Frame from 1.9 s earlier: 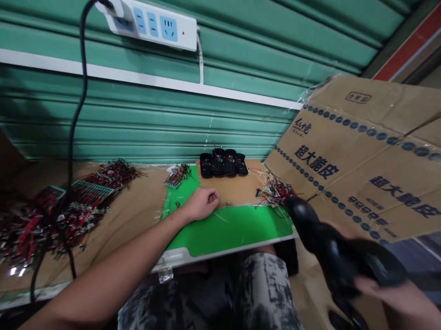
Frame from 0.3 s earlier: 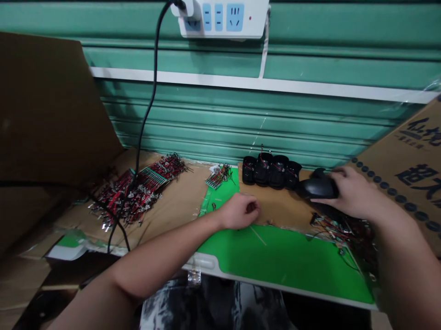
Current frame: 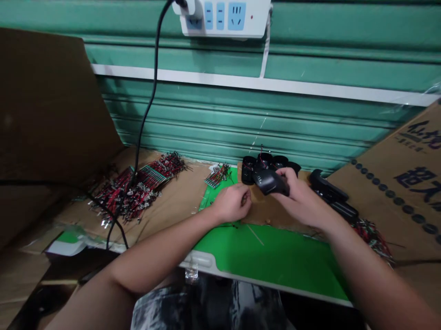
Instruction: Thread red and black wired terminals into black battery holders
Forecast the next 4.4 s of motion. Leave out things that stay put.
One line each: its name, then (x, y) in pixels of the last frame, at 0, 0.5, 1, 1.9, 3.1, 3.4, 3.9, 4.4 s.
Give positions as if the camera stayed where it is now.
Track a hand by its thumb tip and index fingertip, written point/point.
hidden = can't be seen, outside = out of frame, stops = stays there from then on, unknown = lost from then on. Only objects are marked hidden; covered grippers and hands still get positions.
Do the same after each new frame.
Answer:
black battery holder: (271, 182) (263, 195) (256, 197) (251, 209) (248, 212) stops
bundle of red and black wired terminals: (218, 174) (218, 174) (224, 170) (229, 168) (256, 171) (257, 172) (242, 166) (220, 157)
left hand: (248, 200)/(249, 200) (234, 185)/(232, 182) (225, 181)/(214, 171) (236, 176)/(227, 174) (258, 190)/(248, 182) (258, 191)/(248, 185) (254, 182)/(241, 178) (228, 169)/(223, 168)
right hand: (272, 191)/(274, 178) (258, 194)/(260, 200) (253, 196)/(255, 196) (252, 201)/(265, 217) (255, 189)/(259, 197) (256, 190)/(256, 192) (259, 189)/(258, 189) (266, 185)/(266, 185)

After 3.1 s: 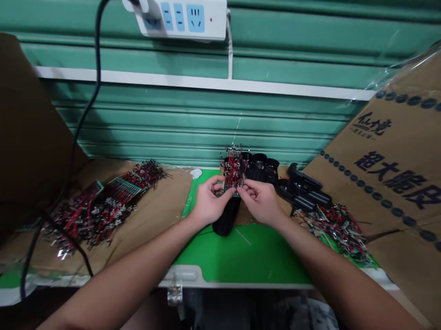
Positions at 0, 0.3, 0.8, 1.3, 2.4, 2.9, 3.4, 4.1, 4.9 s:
bundle of red and black wired terminals: (234, 171) (235, 171) (219, 167) (197, 160) (207, 178) stops
left hand: (239, 190)/(230, 183) (239, 190)/(229, 186) (233, 182)/(221, 179) (208, 172)/(203, 172) (240, 188)/(237, 186) (242, 189)/(234, 194) (242, 190)/(235, 195) (241, 188)/(234, 190) (232, 182)/(228, 182)
right hand: (237, 189)/(241, 197) (237, 190)/(238, 192) (241, 189)/(240, 189) (246, 184)/(247, 184) (242, 185)/(239, 185) (241, 188)/(239, 194) (242, 190)/(237, 189) (241, 188)/(243, 190) (245, 185)/(249, 192)

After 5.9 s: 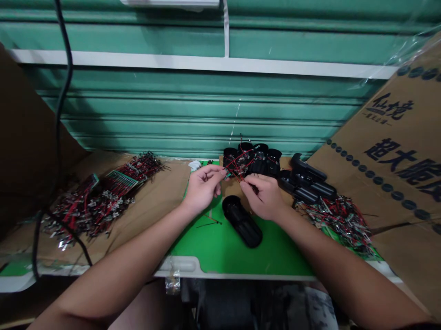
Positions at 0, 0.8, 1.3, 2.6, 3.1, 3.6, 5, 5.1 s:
small green board with red and black wires: (234, 168) (223, 159) (224, 162) (245, 177) (246, 179) (246, 183) (250, 177) (254, 174)
small bundle of red and black wired terminals: (245, 174) (241, 185) (270, 211) hidden hidden hidden (254, 208) (254, 208)
left hand: (230, 172)/(225, 173) (221, 165)/(217, 168) (229, 171)/(222, 170) (236, 185)/(236, 188) (238, 187)/(234, 192) (234, 178)/(231, 184) (230, 174)/(227, 178) (230, 176)/(227, 179)
right hand: (242, 183)/(247, 195) (243, 186)/(245, 196) (260, 199)/(283, 206) (243, 185)/(244, 193) (241, 188)/(243, 196) (241, 192)/(242, 196) (248, 185)/(249, 187) (251, 182)/(251, 185)

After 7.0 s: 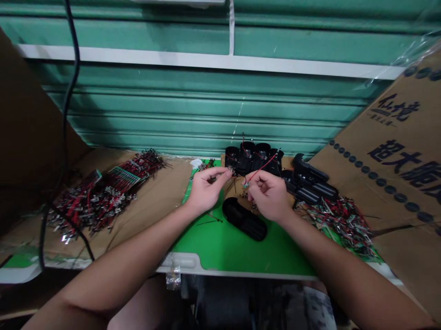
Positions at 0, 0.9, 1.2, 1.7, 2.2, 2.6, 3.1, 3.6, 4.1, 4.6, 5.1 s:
small green board with red and black wires: (253, 178) (245, 180) (246, 180) (245, 181) (246, 181) (250, 180) (245, 183) (248, 178) (240, 183) (234, 187) (243, 178)
left hand: (235, 173)/(233, 173) (240, 181)/(239, 180) (241, 181)/(238, 181) (242, 182)/(237, 183) (242, 181)/(236, 183) (222, 173)/(222, 178) (231, 179)/(231, 177) (240, 181)/(236, 177) (236, 172)/(233, 173) (239, 177)/(237, 180) (242, 166)/(236, 170)
right hand: (248, 186)/(250, 190) (242, 181)/(245, 176) (238, 183)/(243, 181) (238, 184)/(239, 186) (243, 180)/(245, 184) (252, 170)/(256, 173) (247, 174)/(249, 175) (249, 172)/(250, 174) (238, 184)/(241, 183) (245, 173)/(247, 175) (242, 181)/(241, 178)

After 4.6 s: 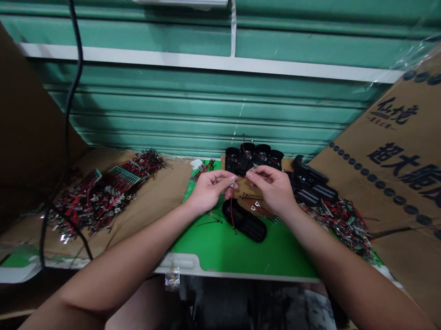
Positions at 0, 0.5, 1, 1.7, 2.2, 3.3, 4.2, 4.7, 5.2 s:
black battery holder: (245, 220) (245, 220) (245, 220) (245, 220) (245, 220) (245, 220) (242, 236) (217, 213) (219, 203)
small green board with red and black wires: (234, 188) (243, 179) (250, 177) (236, 178) (238, 184) (236, 189) (252, 174) (244, 183) (240, 190)
left hand: (240, 178)/(237, 181) (242, 167)/(236, 171) (258, 169)/(247, 175) (239, 192)/(232, 188) (240, 198)/(237, 190) (231, 200)/(229, 180) (227, 212)/(231, 206) (212, 184)/(220, 190) (224, 199)/(221, 189)
right hand: (246, 174)/(248, 176) (242, 182)/(241, 179) (256, 171)/(253, 174) (236, 173)/(237, 179) (237, 190)/(238, 191) (232, 196)/(232, 189) (247, 176)/(251, 170) (238, 187)/(238, 182) (234, 197)/(232, 189)

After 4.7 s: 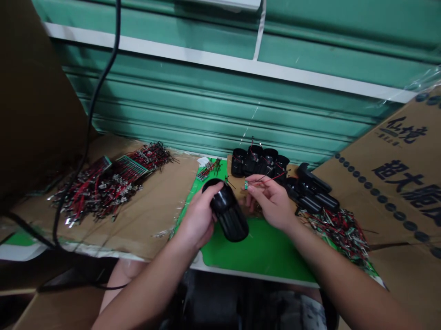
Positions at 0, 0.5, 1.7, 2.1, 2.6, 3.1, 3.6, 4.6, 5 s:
black battery holder: (226, 210) (228, 201) (232, 204) (232, 205) (231, 205) (231, 207) (231, 207) (233, 208) (235, 210)
small green board with red and black wires: (253, 184) (249, 191) (247, 196) (247, 197) (246, 198) (246, 199) (245, 199) (238, 202) (238, 203)
left hand: (224, 182)/(229, 188) (233, 197)/(229, 188) (238, 198)/(236, 180) (238, 198)/(235, 180) (237, 197)/(234, 181) (237, 197)/(234, 182) (238, 199)/(234, 182) (242, 199)/(237, 185) (241, 200)/(239, 187)
right hand: (248, 187)/(246, 182) (243, 197)/(241, 188) (243, 201)/(237, 191) (243, 202)/(237, 193) (242, 203)/(236, 194) (242, 204)/(235, 195) (243, 204)/(235, 196) (240, 200)/(241, 203) (237, 205)/(245, 214)

